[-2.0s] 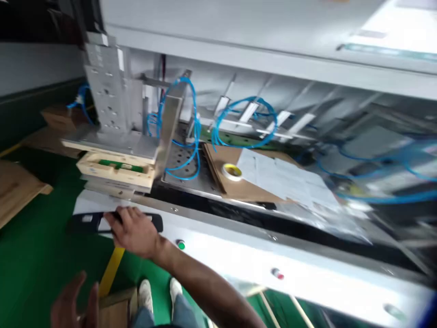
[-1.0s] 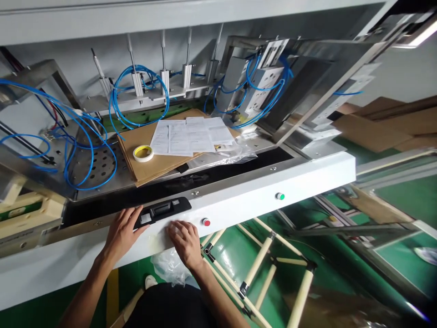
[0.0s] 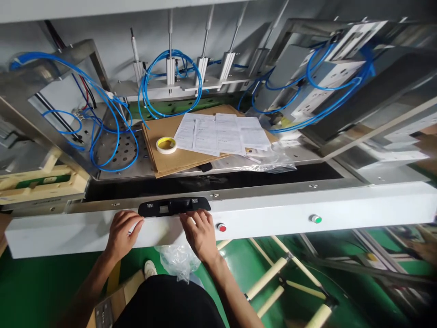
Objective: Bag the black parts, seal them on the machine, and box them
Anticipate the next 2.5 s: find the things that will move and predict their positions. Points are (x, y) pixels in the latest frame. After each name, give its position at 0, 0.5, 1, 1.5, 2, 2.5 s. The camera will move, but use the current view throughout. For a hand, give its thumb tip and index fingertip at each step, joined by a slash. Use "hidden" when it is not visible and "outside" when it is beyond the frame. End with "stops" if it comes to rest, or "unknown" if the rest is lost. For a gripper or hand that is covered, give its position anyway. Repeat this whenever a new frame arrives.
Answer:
clear plastic bag: hidden hidden hidden (175, 197) (185, 206) (185, 204)
left hand: (140, 221)/(143, 221) (139, 208)/(137, 200) (159, 218)/(165, 207) (162, 221)/(168, 209) (158, 210)/(162, 208) (158, 218)/(161, 204)
right hand: (183, 217)/(179, 214) (179, 201)/(174, 195) (177, 206)/(174, 201) (177, 218)/(166, 209) (176, 207)/(171, 203) (177, 213)/(174, 205)

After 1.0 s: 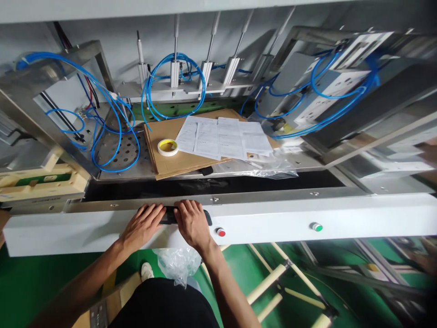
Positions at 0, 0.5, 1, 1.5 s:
clear plastic bag: hidden (174, 199) (184, 209) (185, 207)
right hand: (176, 209)/(173, 203) (176, 221)/(166, 212) (175, 209)/(171, 205) (176, 216)/(173, 208)

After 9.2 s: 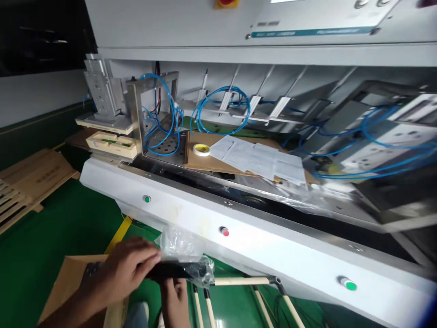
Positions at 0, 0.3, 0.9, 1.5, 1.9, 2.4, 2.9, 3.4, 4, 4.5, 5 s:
long black plastic part: (174, 271) (170, 256) (189, 230) (192, 232) (192, 233) (191, 209) (168, 191) (164, 178) (167, 180) (156, 189) (121, 149)
clear plastic bag: (183, 267) (174, 228) (186, 202) (182, 195) (185, 189) (188, 185) (193, 194) (191, 191) (176, 165) stops
left hand: (156, 253)/(162, 259) (184, 193)/(173, 202) (196, 182)/(199, 179) (189, 172)/(189, 158) (190, 173)/(188, 169) (186, 215)/(185, 217) (168, 195)/(167, 196) (163, 177)/(168, 176) (171, 181)/(170, 186) (147, 198)/(153, 187) (116, 180)/(113, 170)
right hand: (161, 272)/(159, 268) (176, 245)/(174, 248) (199, 220)/(195, 217) (202, 222)/(194, 219) (205, 225)/(196, 220) (210, 216)/(207, 213) (206, 201)/(214, 188) (196, 210)/(206, 189) (200, 200)/(205, 186) (157, 196)/(156, 180) (126, 154)/(130, 145)

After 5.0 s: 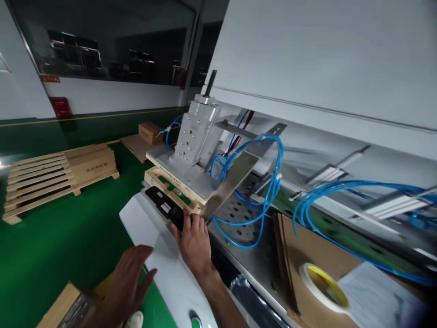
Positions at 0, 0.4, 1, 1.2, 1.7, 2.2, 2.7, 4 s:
long black plastic part: (172, 210) (173, 183) (173, 188) (174, 189) (170, 195) (170, 195) (170, 195) hidden
clear plastic bag: (253, 305) (253, 305) (253, 305) (253, 305) (253, 305) (253, 305) (253, 305) outside
left hand: (150, 268)/(153, 251) (153, 239)/(158, 234) (162, 184)/(163, 177) (161, 184)/(162, 176) (150, 254)/(156, 240) outside outside (239, 307)/(241, 298)
right hand: (176, 222)/(184, 209) (177, 190)/(184, 185) (179, 200)/(186, 190) (179, 207)/(188, 197) (161, 309)/(167, 286) unknown

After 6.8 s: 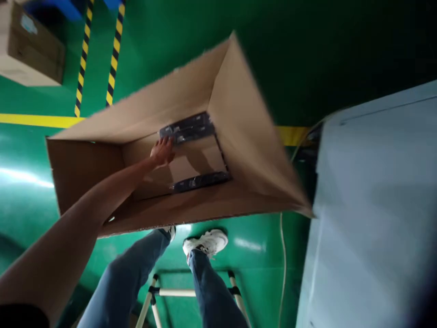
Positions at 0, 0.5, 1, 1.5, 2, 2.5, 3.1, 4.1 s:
black part in clear bag: (190, 136) (181, 154) (118, 315) outside outside outside outside outside
left hand: (172, 155)/(172, 140) (171, 168)/(169, 168) outside outside outside unknown

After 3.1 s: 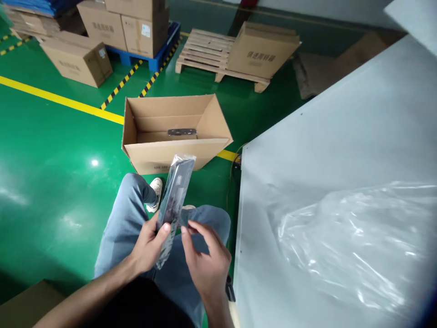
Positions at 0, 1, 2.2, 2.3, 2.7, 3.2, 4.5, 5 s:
black part in clear bag: (173, 208) (161, 192) (159, 193) (160, 194) (164, 202) (174, 214) (181, 242) (170, 251)
left hand: (171, 219)/(178, 214) (159, 203)/(167, 211) (161, 199)/(164, 210) (162, 199)/(165, 211) (164, 197)/(173, 214) (175, 214)/(179, 218) (180, 236)/(173, 246) (168, 228)/(170, 243)
right hand: (186, 226)/(185, 221) (173, 230)/(168, 227) (178, 227)/(174, 229) (180, 226)/(176, 230) (188, 229)/(185, 235) (184, 214)/(181, 214) (212, 200)/(212, 202) (225, 202)/(217, 206)

